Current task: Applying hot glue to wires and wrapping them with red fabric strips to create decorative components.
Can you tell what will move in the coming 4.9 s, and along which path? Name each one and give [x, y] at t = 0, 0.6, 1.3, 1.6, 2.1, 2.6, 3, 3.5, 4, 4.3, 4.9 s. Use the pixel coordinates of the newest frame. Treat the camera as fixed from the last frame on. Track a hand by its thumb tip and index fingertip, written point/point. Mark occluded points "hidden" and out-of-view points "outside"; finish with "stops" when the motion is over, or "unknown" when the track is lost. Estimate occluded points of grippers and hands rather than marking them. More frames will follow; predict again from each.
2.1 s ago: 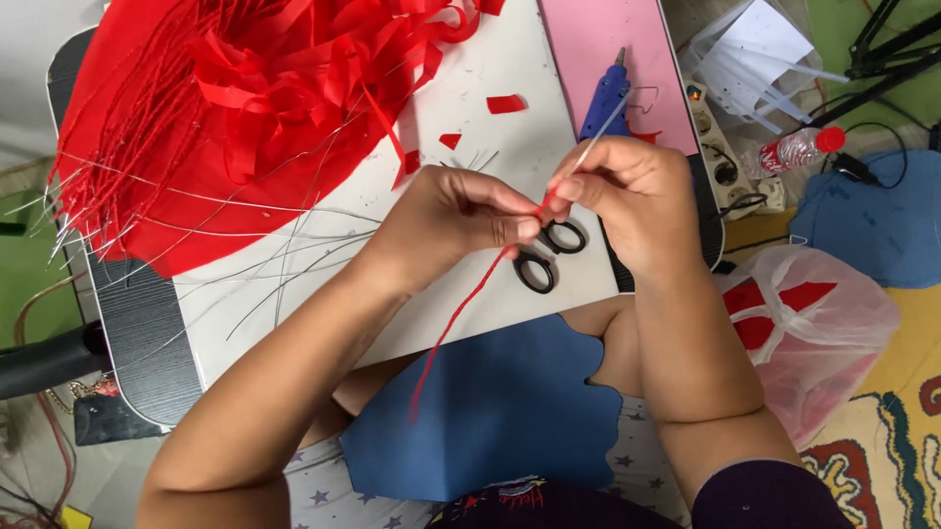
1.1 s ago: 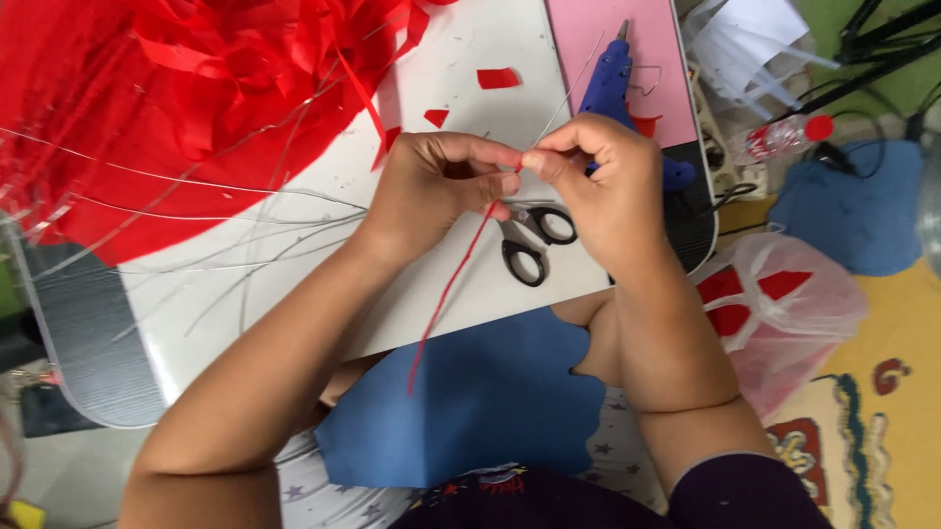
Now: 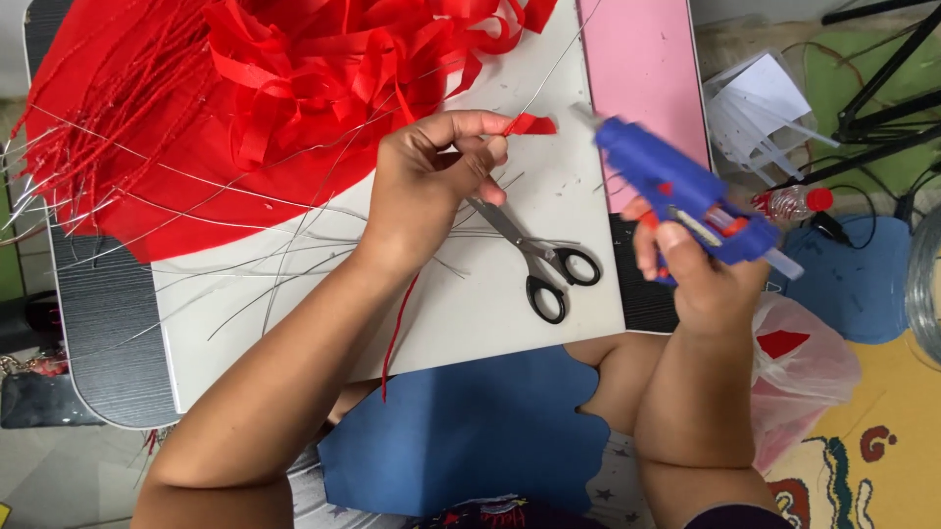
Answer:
wire wrapped in red fabric strip: [463, 195] [470, 207] [470, 207] [472, 207] [473, 208] [473, 208] [473, 208] [485, 218] [495, 224] [496, 218] [510, 236]
blue hot glue gun: [679, 191] [652, 207] [649, 206] [652, 206] [651, 203] [647, 218] [682, 158] [662, 145] [660, 136] stops
left hand: [499, 150]/[510, 127] [509, 158]/[524, 136] [513, 158]/[528, 136] [514, 157]/[528, 136] [516, 160]/[529, 140] [515, 159]/[528, 139] [514, 158]/[527, 139] [529, 178]/[543, 162] [535, 190]/[546, 177] [547, 183]/[550, 166] [548, 205]/[564, 190]
right hand: [666, 228]/[664, 193] [627, 234]/[636, 231] [627, 228]/[638, 228] [626, 232]/[636, 224] [622, 221]/[633, 219] [615, 243]/[634, 236] [640, 214]/[691, 169] [620, 195]/[690, 162] [584, 180]/[578, 172] [581, 193]/[562, 166] [570, 197]/[580, 184]

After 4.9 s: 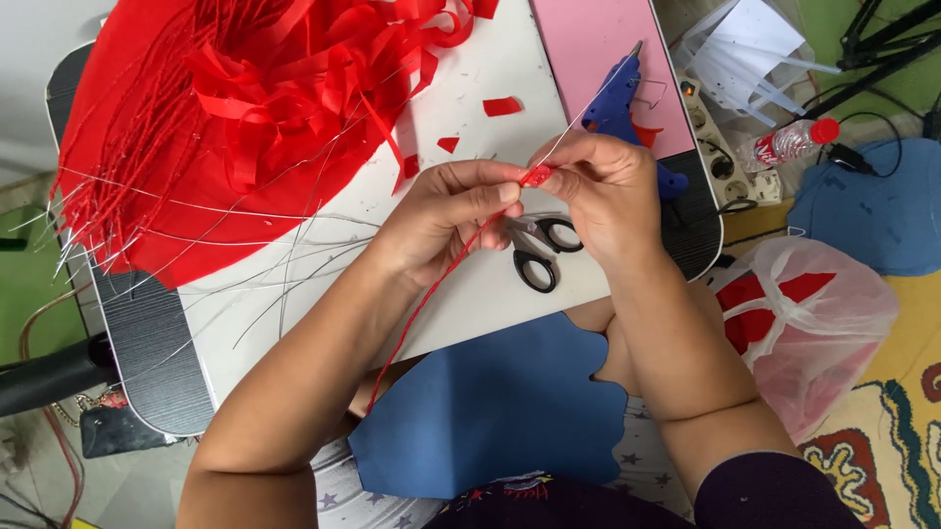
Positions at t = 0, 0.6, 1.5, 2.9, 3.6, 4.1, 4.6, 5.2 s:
wire wrapped in red fabric strip: [482, 228] [488, 231] [537, 235] [523, 225] [524, 216] [498, 227] [488, 240] [481, 240]
left hand: [508, 192]/[525, 176] [521, 193]/[530, 178] [527, 248]/[541, 237] [531, 209]/[536, 205] [538, 206]/[539, 198] [517, 204]/[521, 200] [511, 212]/[518, 211] [505, 206]/[522, 212]
right hand: [535, 182]/[544, 167] [529, 175]/[543, 176] [573, 174]/[558, 185] [570, 173]/[567, 177] [575, 170]/[571, 177] [576, 168]/[546, 163] [550, 162]/[551, 149] [558, 161]/[572, 169]

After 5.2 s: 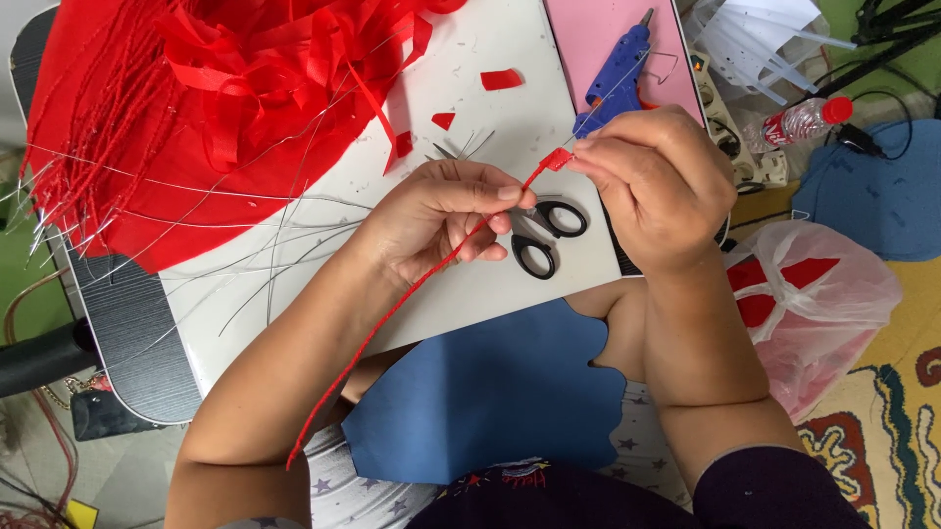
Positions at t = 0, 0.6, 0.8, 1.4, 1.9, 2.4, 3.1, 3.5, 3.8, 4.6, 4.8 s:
wire wrapped in red fabric strip: [482, 225] [493, 230] [495, 230] [529, 193] [559, 243] [572, 216] [560, 234] [554, 227] [561, 231] [558, 230] [549, 220]
left hand: [507, 189]/[526, 195] [513, 202]/[530, 202] [514, 198]/[531, 202] [542, 196]/[539, 183] [554, 224]/[584, 221] [577, 232]/[571, 220] [569, 231]/[571, 224] [558, 223]/[555, 211] [550, 224]/[570, 221] [565, 236]/[575, 212] [567, 231]/[556, 216]
right hand: [565, 140]/[580, 149] [540, 194]/[549, 170] [543, 178]/[555, 169] [574, 158]/[585, 166] [585, 164]/[597, 162] [598, 182]/[610, 169] [574, 199]/[593, 190] [553, 199]/[582, 181] [574, 194]/[593, 188] [582, 191]/[588, 186] [579, 195]/[583, 189]

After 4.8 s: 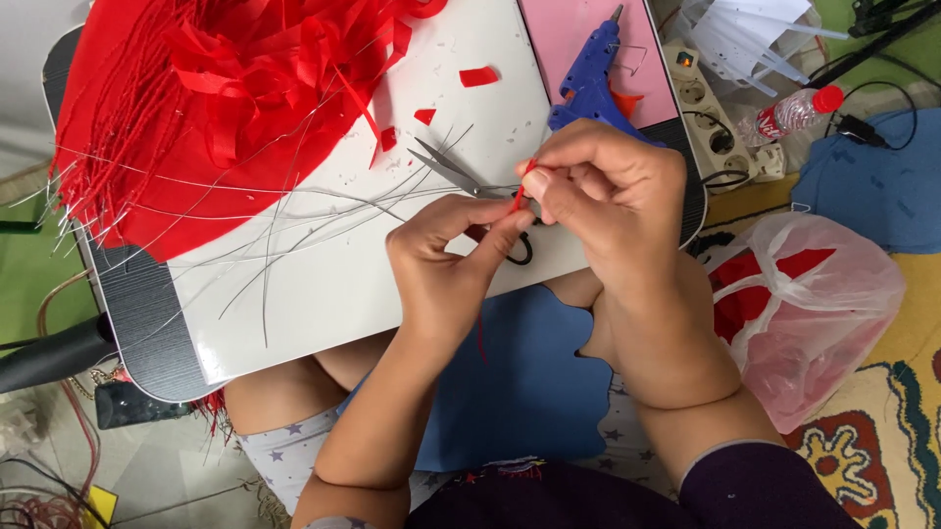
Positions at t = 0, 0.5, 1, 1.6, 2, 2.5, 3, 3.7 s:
wire wrapped in red fabric strip: [513, 210] [538, 216] [517, 222] [533, 233] [493, 214] [458, 216] [462, 215] [330, 234]
left hand: [528, 220]/[517, 206] [527, 248]/[534, 237] [521, 234]/[511, 225] [509, 257]/[535, 258] [484, 220]/[488, 215] [454, 226]/[453, 226] [451, 206]/[461, 213] [361, 221]/[362, 206]
right hand: [537, 184]/[539, 177] [564, 194]/[562, 184] [556, 186]/[559, 182] [585, 184]/[570, 177] [553, 155]/[547, 157] [490, 166]/[490, 157] [491, 150]/[498, 183] [561, 114]/[526, 134]

